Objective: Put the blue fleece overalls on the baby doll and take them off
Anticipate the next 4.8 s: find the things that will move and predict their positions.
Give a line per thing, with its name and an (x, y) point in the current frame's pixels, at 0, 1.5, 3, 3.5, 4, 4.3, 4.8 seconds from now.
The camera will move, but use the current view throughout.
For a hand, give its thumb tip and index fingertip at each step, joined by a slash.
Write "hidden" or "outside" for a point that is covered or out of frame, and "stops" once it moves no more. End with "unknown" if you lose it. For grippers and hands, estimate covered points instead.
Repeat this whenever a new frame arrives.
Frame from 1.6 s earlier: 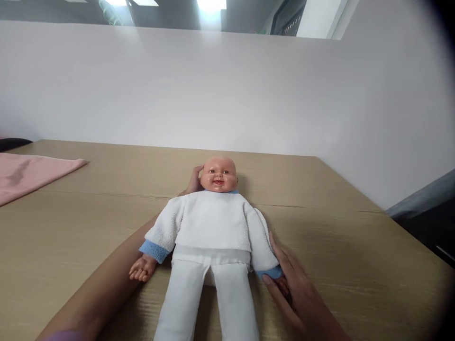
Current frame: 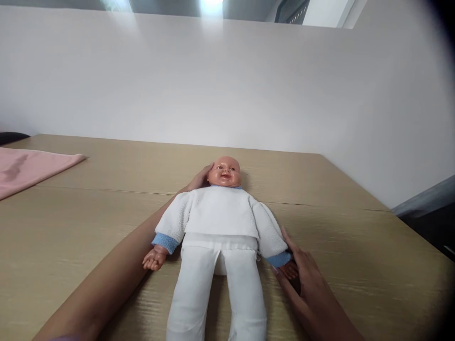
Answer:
baby doll in white outfit: (220, 235) (222, 232) (220, 216) stops
left hand: (211, 163)/(220, 163) (214, 162)/(227, 170) unknown

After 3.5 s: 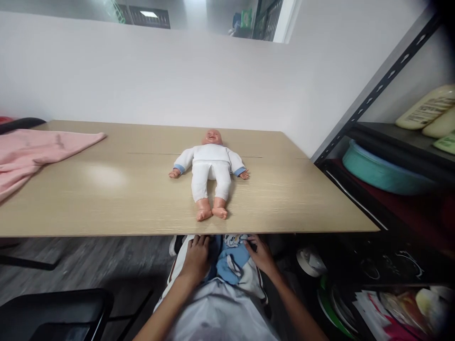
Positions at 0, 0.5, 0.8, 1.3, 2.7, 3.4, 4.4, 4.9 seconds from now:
blue fleece overalls: (229, 262) (227, 266) (221, 274) (223, 220) (215, 156) (210, 162) (208, 150) (210, 154)
right hand: (245, 241)/(246, 236) (239, 256)/(236, 248) (240, 281)/(233, 267) (242, 200)/(244, 194) (230, 153)/(223, 142) (219, 176)/(207, 167) (220, 153)/(209, 152) (225, 166)/(209, 167)

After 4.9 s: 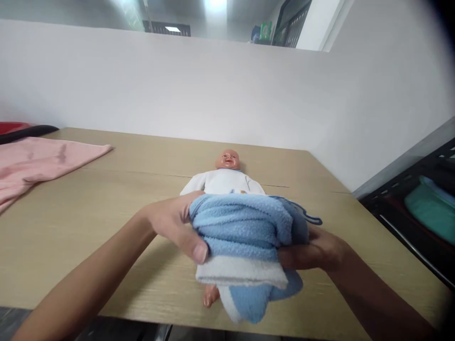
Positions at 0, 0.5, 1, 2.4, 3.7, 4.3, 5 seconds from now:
blue fleece overalls: (247, 242) (245, 297) (239, 262) (231, 256) (245, 255) (241, 253) (240, 255)
left hand: (203, 272)/(211, 253) outside/(231, 290) (220, 252)/(214, 241) (201, 246)/(206, 241) (250, 236)/(255, 222) (243, 247)/(247, 246) (240, 250)/(240, 250)
right hand: (277, 271)/(238, 245) (246, 305)/(236, 267) (238, 254)/(234, 240) (227, 255)/(223, 250) unknown

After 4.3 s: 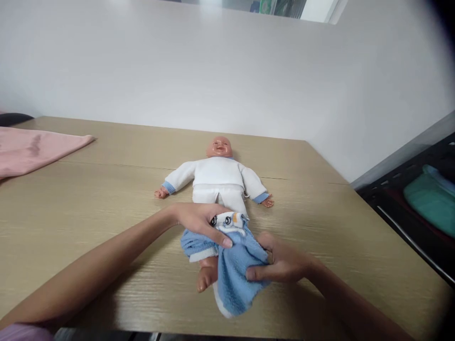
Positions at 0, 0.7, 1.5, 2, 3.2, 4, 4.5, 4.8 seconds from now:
blue fleece overalls: (231, 254) (229, 257) (231, 248) (234, 234) (240, 248) (226, 240) (219, 229) (219, 236)
left hand: (232, 249)/(237, 247) (229, 253)/(230, 251) (215, 268)/(223, 260) (233, 248)/(241, 235) (229, 264)/(241, 234) (201, 250)/(202, 233) (199, 213)/(199, 212) (192, 207)/(196, 213)
right hand: (251, 277)/(253, 267) (255, 274)/(244, 256) (256, 242)/(242, 243) (251, 231)/(246, 215) (255, 257)/(261, 238) (256, 230)/(251, 223) (245, 209)/(240, 209) (248, 216)/(249, 221)

